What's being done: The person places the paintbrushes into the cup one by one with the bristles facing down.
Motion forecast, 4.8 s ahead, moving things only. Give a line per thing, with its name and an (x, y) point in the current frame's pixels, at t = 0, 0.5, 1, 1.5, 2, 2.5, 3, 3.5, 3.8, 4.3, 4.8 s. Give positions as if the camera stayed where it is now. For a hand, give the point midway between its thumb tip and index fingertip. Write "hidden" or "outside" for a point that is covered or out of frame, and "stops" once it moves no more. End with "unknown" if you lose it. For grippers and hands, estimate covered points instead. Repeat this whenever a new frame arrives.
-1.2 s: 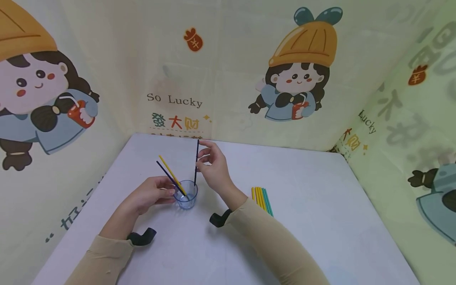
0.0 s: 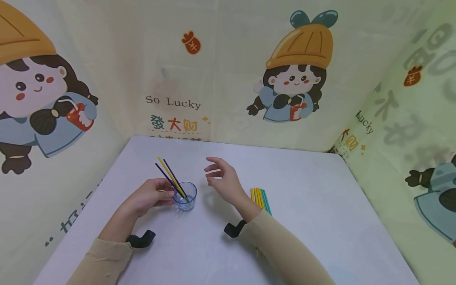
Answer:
right hand: (205, 168) (218, 173) (232, 176) (248, 178) (262, 180) (271, 186) (271, 199) (270, 203) (271, 203) (273, 202) (268, 196)

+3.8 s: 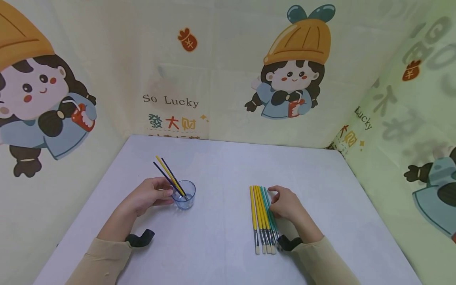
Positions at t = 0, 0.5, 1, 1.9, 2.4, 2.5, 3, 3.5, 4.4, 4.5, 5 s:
teal paintbrush: (272, 216) (273, 215) (270, 210) (255, 191) (247, 181) (245, 180) (232, 169) (212, 163) (194, 172) (193, 174) (176, 175)
right hand: (271, 201) (272, 200) (267, 194) (252, 174) (246, 163) (244, 161) (233, 151) (214, 145) (192, 158) (191, 160) (197, 168)

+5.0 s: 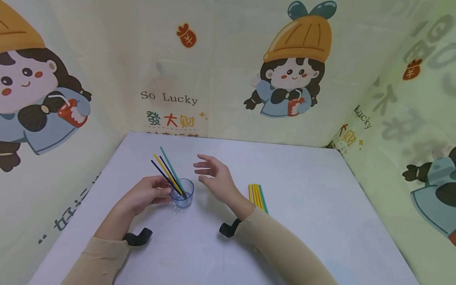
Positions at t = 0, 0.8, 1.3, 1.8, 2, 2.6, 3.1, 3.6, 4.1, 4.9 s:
teal paintbrush: (268, 216) (268, 216) (268, 216) (268, 216) (268, 216) (268, 216) (268, 216) (269, 216) (268, 215) (264, 199)
right hand: (195, 166) (219, 171) (236, 174) (251, 178) (256, 180) (268, 189) (266, 199) (268, 201) (267, 202) (263, 182)

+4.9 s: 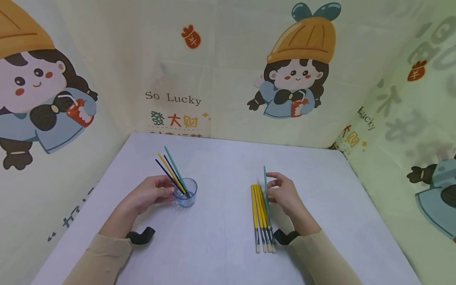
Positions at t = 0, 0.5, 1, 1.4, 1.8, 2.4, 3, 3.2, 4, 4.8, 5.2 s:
teal paintbrush: (267, 199) (256, 186) (244, 174) (232, 165) (223, 159) (204, 161) (196, 169) (183, 172) stops
right hand: (266, 182) (257, 170) (247, 157) (236, 150) (226, 144) (206, 146) (193, 158) (192, 164) (211, 170) (238, 175) (249, 180)

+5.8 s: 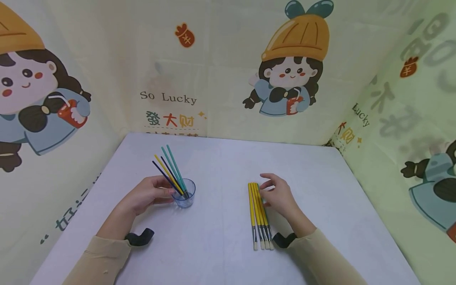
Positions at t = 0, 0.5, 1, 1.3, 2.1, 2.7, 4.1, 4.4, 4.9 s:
teal paintbrush: (266, 215) (266, 215) (266, 215) (266, 215) (266, 214) (261, 207) (222, 172) (214, 165) (201, 163)
right hand: (260, 183) (264, 190) (264, 195) (264, 195) (264, 197) (257, 189) (223, 154) (216, 147) (204, 145)

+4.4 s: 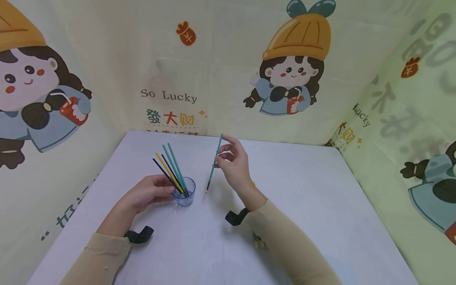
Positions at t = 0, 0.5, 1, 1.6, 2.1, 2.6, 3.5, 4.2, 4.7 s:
teal paintbrush: (214, 164) (201, 162) (196, 169) (182, 172) stops
right hand: (217, 146) (204, 144) (195, 154) (197, 162) (211, 166) (220, 168) (237, 174) (250, 180) (259, 182)

